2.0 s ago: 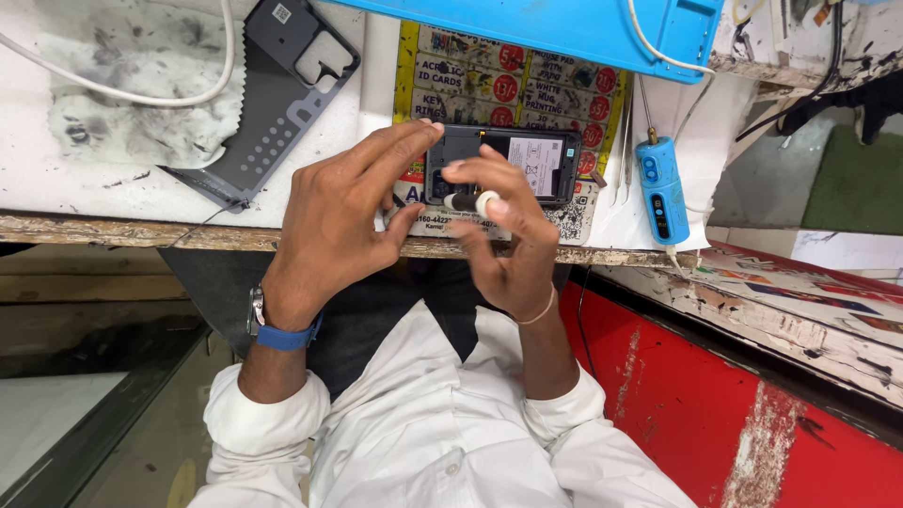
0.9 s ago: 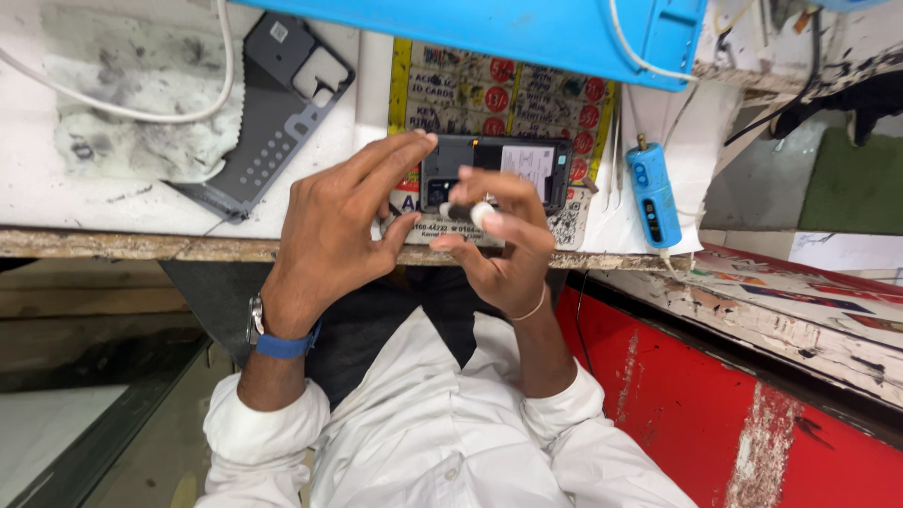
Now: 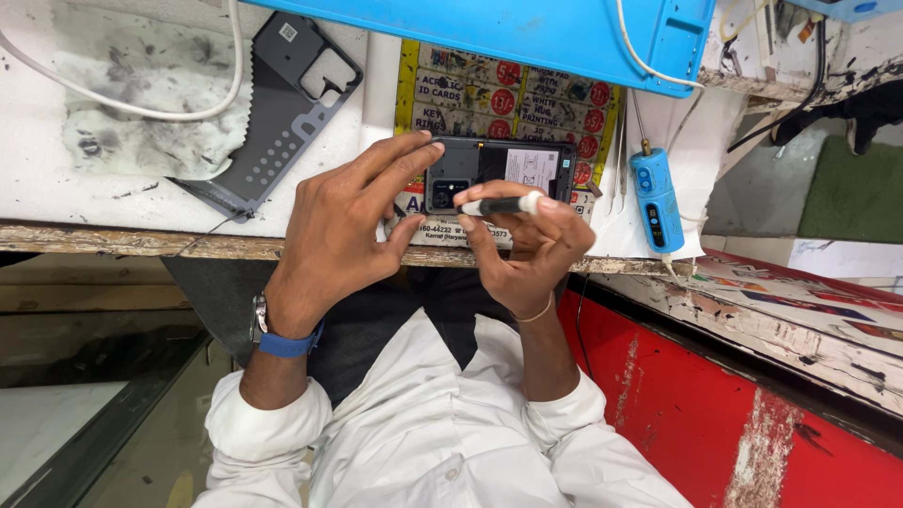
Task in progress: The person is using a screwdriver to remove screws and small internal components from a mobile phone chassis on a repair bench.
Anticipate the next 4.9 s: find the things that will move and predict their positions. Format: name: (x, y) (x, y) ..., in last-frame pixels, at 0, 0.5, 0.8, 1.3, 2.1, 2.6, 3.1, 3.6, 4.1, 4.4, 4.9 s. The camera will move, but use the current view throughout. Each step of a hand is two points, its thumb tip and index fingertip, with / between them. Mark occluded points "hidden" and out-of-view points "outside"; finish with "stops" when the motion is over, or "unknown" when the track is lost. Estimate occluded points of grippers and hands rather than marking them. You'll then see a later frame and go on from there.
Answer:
black and white precision screwdriver: (491, 206) (486, 212) (586, 204) (629, 221) (595, 220) (602, 224) (597, 217) (612, 223) (612, 223) (607, 224) (608, 230)
left hand: (421, 222)/(442, 144) (420, 223)/(442, 147) (434, 230)/(441, 144) (433, 224)/(440, 145) (433, 222)/(435, 146) (438, 221)/(445, 145) (437, 220)/(440, 143) (443, 223)/(455, 146) (442, 217)/(445, 139) stops
right hand: (466, 216)/(537, 200) (462, 221)/(527, 213) (552, 204)/(644, 207) (594, 216)/(683, 230) (567, 221)/(632, 224) (577, 230)/(638, 231) (561, 235)/(628, 224) (601, 225)/(651, 229) (599, 224)/(658, 230) (600, 226)/(650, 228) (597, 232)/(649, 242)

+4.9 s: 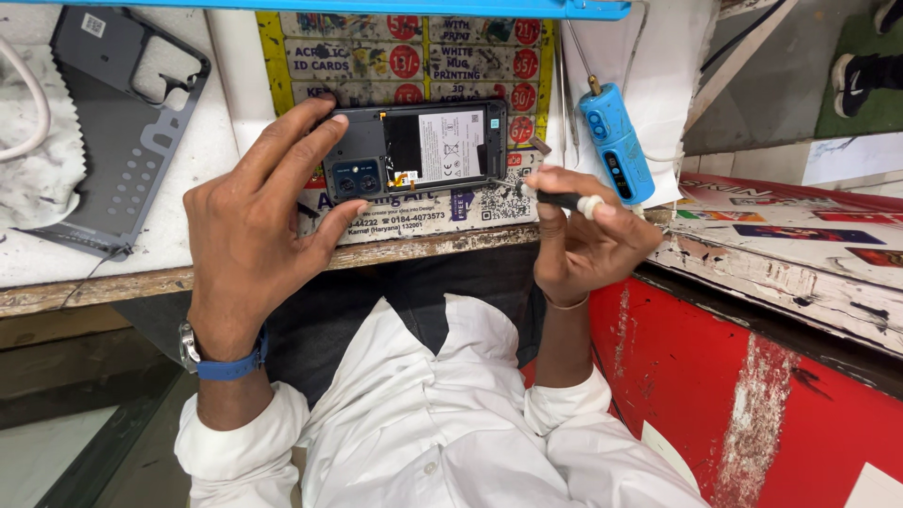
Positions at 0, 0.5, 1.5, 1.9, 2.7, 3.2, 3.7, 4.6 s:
black and white precision screwdriver: (555, 198) (555, 197) (553, 188) (552, 199) (583, 187) (575, 186) (555, 191) (553, 185)
left hand: (363, 207)/(339, 123) (365, 207)/(338, 126) (363, 210)/(337, 128) (372, 219)/(340, 131) (479, 201)/(478, 176) (477, 202)/(480, 177) (464, 203)/(480, 177) (467, 202)/(483, 175)
right hand: (544, 201)/(600, 207) (547, 195)/(606, 200) (538, 197)/(596, 194) (520, 200)/(599, 206) (546, 185)/(635, 188) (544, 184)/(628, 188) (531, 193)/(603, 192) (531, 199)/(590, 194)

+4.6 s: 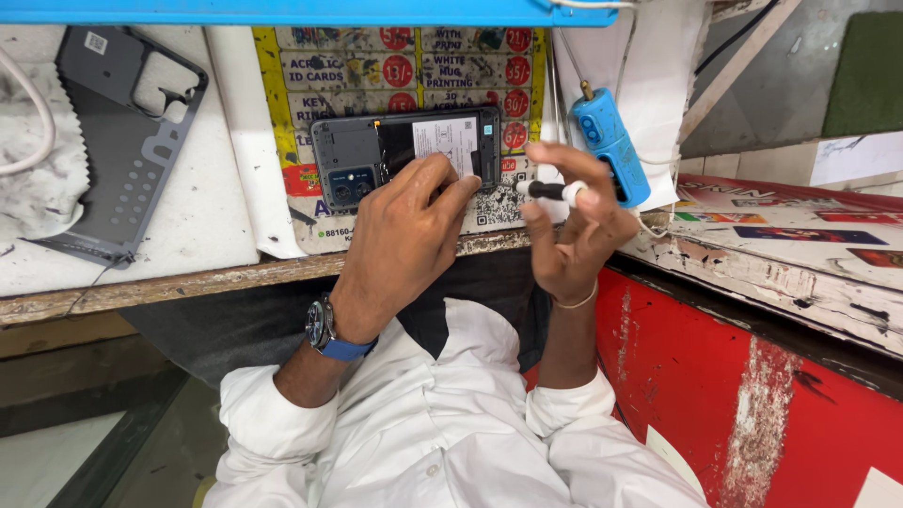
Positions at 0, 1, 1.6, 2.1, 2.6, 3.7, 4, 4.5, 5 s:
black and white precision screwdriver: (543, 189) (549, 186) (544, 191) (546, 192) (549, 187) (543, 169) (544, 166) (552, 162) (558, 153)
left hand: (459, 207)/(475, 180) (466, 205)/(472, 183) (468, 207)/(474, 185) (469, 206)/(469, 183) (471, 209)/(472, 181) (471, 210)/(469, 183) (470, 211)/(468, 184) (469, 216)/(474, 190) (346, 225)/(316, 123)
right hand: (523, 203)/(579, 198) (532, 204)/(594, 191) (534, 203)/(582, 191) (535, 206)/(585, 194) (510, 212)/(581, 187) (502, 182)/(578, 175) (502, 187)/(585, 168) (542, 172)/(598, 158) (542, 163)/(604, 151)

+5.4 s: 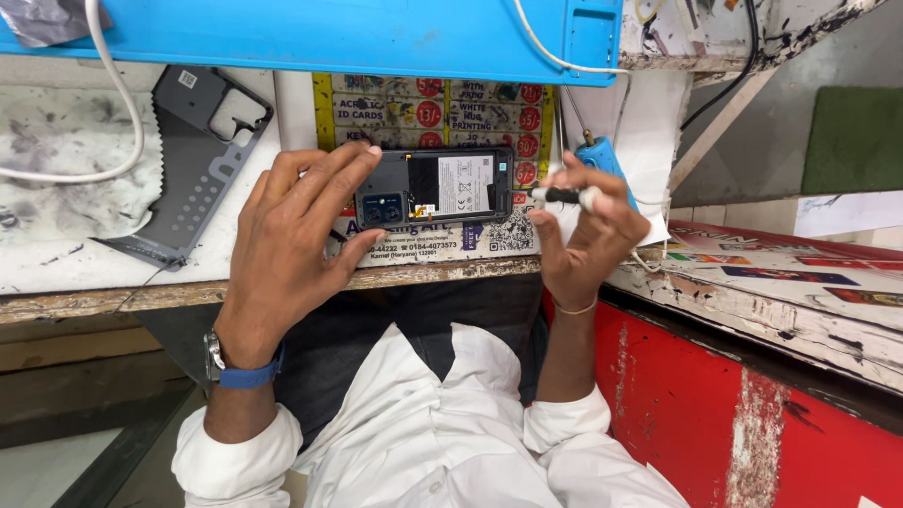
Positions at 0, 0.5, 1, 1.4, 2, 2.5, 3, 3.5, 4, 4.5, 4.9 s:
black and white precision screwdriver: (559, 195) (562, 188) (559, 196) (558, 188) (562, 176) (547, 182) (545, 186) (539, 181) (550, 187) (549, 184) (549, 179)
left hand: (380, 241)/(374, 148) (377, 242)/(361, 149) (380, 238)/(361, 148) (377, 241)/(358, 150) (328, 196)/(317, 125) (283, 195)/(258, 129) (290, 183)/(278, 124) (289, 186)/(284, 126) (297, 190)/(302, 123) (321, 194)/(316, 128) (323, 196)/(321, 140)
right hand: (534, 209)/(597, 198) (537, 202)/(607, 182) (525, 216)/(593, 193) (544, 200)/(589, 182) (531, 184)/(604, 171) (516, 191)/(585, 179) (522, 190)/(588, 186) (508, 209)/(571, 189) (542, 186)/(593, 183) (519, 198)/(589, 189) (537, 188)/(584, 172)

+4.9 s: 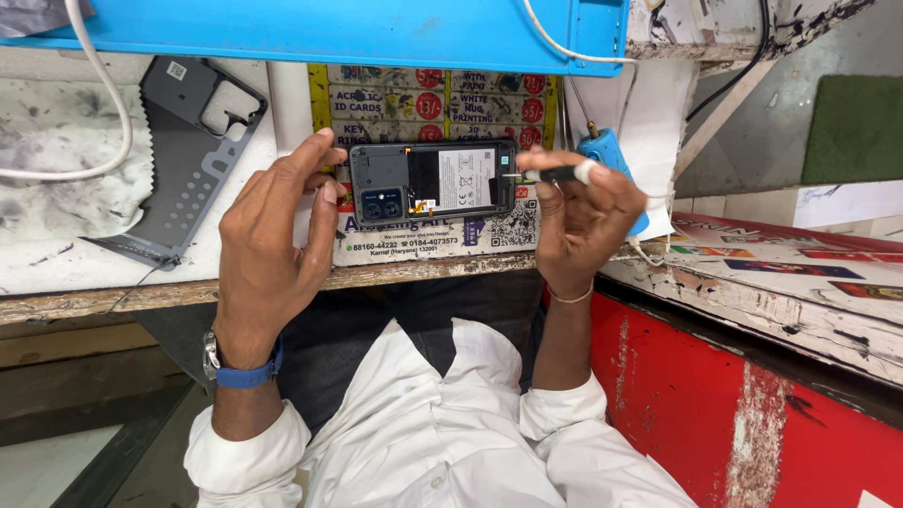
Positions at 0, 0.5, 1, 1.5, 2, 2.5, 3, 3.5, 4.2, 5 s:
black and white precision screwdriver: (553, 174) (560, 182) (549, 173) (559, 173) (561, 168) (591, 158) (563, 165) (559, 167) (566, 163) (569, 162)
left hand: (326, 188)/(324, 130) (331, 186)/(331, 136) (334, 188)/(341, 155) (329, 190)/(338, 160) (330, 189)/(340, 162) (333, 190)/(343, 163) (335, 193)/(344, 166) (334, 190)/(344, 166) (377, 224)/(361, 147) (376, 226)/(357, 150)
right hand: (541, 183)/(590, 167) (538, 185)/(605, 184) (530, 190)/(582, 175) (551, 180)/(599, 169) (544, 171)/(609, 159) (557, 166)/(636, 162) (534, 171)/(604, 158) (545, 172)/(603, 166) (562, 168)/(610, 159) (559, 166)/(615, 153)

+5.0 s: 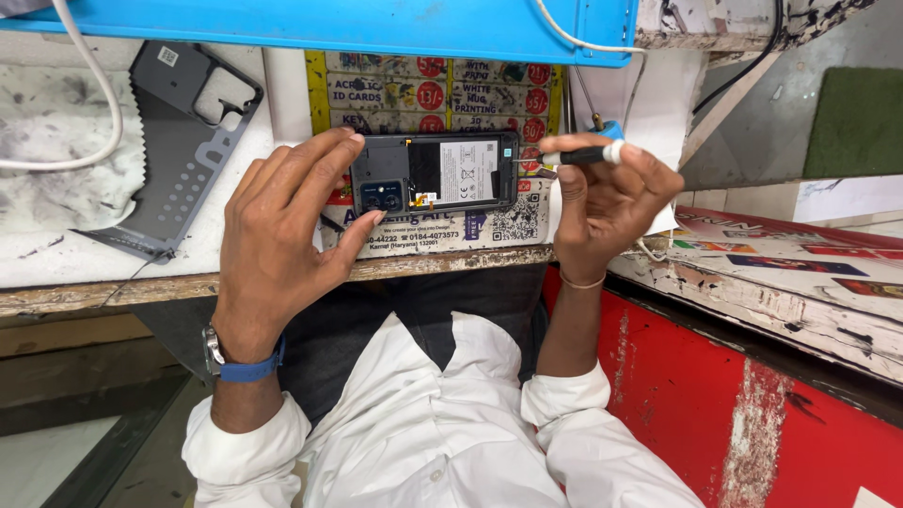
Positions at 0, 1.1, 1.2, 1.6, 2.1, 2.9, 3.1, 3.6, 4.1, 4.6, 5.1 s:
black and white precision screwdriver: (576, 155) (570, 158) (560, 154) (580, 160) (573, 154) (587, 133) (590, 138) (572, 140) (566, 149) (576, 140) (567, 134)
right hand: (564, 159)/(624, 147) (557, 165)/(611, 153) (530, 178)/(597, 156) (555, 161)/(633, 155) (525, 179)/(615, 151) (557, 142)/(628, 134) (557, 145)/(631, 138) (553, 145)/(619, 138) (553, 150)/(607, 142) (559, 148)/(619, 140) (545, 155)/(609, 133)

